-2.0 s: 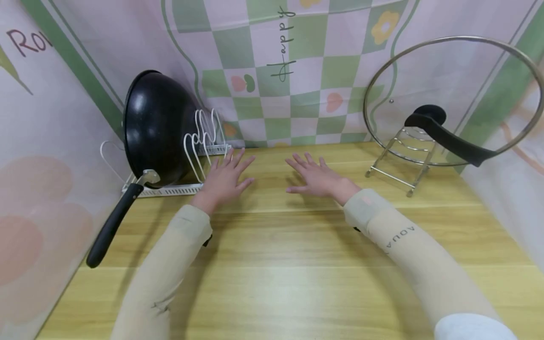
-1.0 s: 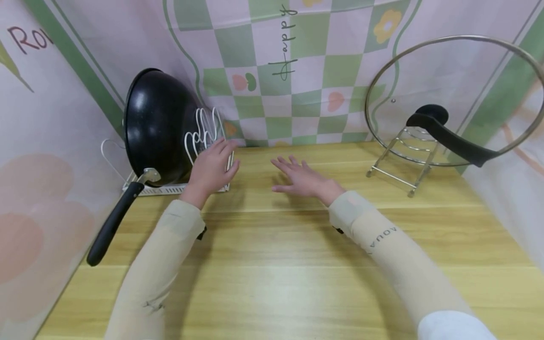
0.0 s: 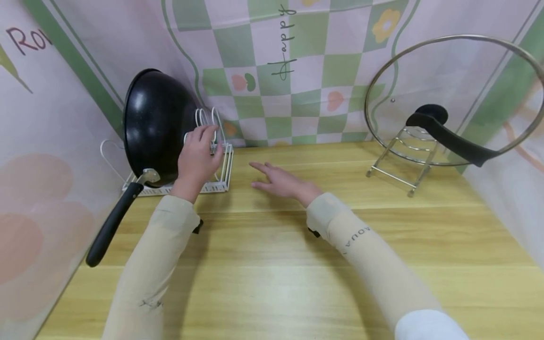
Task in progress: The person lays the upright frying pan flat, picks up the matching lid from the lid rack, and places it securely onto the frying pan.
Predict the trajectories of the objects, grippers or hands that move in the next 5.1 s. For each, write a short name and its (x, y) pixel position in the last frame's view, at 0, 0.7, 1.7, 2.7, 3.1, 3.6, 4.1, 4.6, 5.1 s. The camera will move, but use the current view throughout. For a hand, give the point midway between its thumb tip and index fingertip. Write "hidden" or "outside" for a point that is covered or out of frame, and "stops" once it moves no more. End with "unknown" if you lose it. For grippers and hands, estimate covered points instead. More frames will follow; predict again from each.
left hand: (229, 134) (223, 129) (219, 134) (218, 133) (218, 133) (219, 132) (222, 134) (226, 133) (228, 132)
right hand: (261, 173) (245, 173) (232, 177) (230, 183) (230, 184) (230, 184) (232, 184) (236, 184) (238, 184)

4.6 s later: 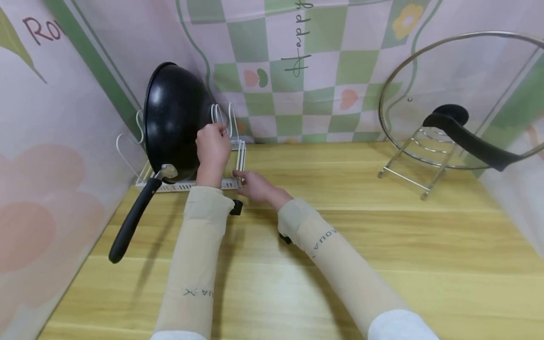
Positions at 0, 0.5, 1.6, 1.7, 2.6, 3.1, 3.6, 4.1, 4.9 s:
black frying pan: (174, 125) (176, 125) (182, 126) (183, 126) (186, 127) (189, 127) (191, 127) stops
white wire pan rack: (191, 165) (192, 166) (195, 167) (196, 167) (199, 168) stops
left hand: (237, 129) (240, 128) (245, 129) (246, 129) (250, 130) (253, 130) (255, 130) stops
right hand: (245, 181) (247, 181) (252, 181) (253, 181) (259, 180) (262, 179) (264, 179) (264, 178) (263, 173)

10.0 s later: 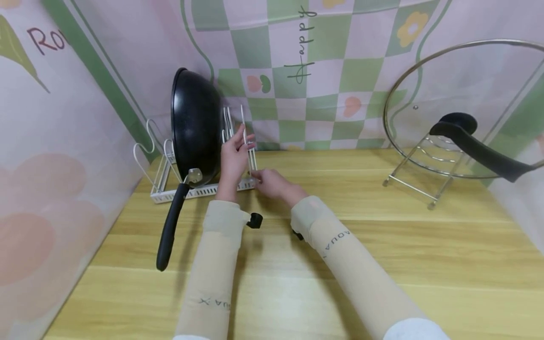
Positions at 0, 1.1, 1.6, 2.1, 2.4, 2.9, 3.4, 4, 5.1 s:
left hand: (255, 135) (256, 133) (257, 133) (260, 131) (261, 129) (262, 130) (263, 127) (261, 129) (224, 172)
right hand: (264, 177) (265, 176) (264, 178) (264, 176) (263, 183) (263, 186) (259, 193) (258, 198) (232, 222)

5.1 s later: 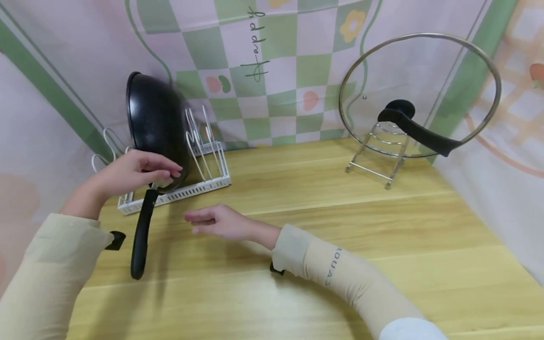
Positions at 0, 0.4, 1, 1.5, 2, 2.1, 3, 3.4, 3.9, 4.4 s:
left hand: (187, 173) (180, 190) (152, 188) (156, 191) (164, 205) (163, 205) (166, 206) stops
right hand: (200, 223) (198, 221) (191, 227) (177, 229) (165, 234) (161, 238) (152, 241) (145, 248) stops

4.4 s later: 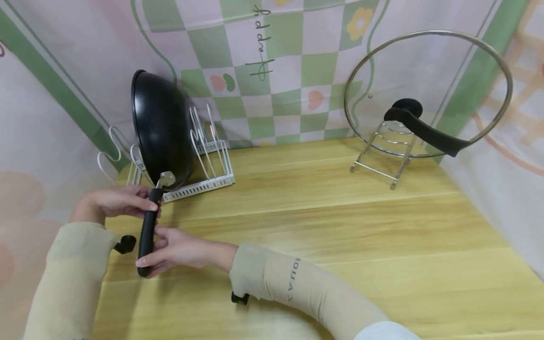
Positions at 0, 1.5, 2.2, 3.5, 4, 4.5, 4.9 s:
black frying pan: (162, 131) (157, 128) (154, 120) (150, 113) (149, 111) (147, 105) (144, 102)
left hand: (170, 207) (180, 207) (177, 204) (179, 201) (180, 200) (179, 196) (178, 195)
right hand: (151, 247) (171, 242) (169, 239) (175, 234) stops

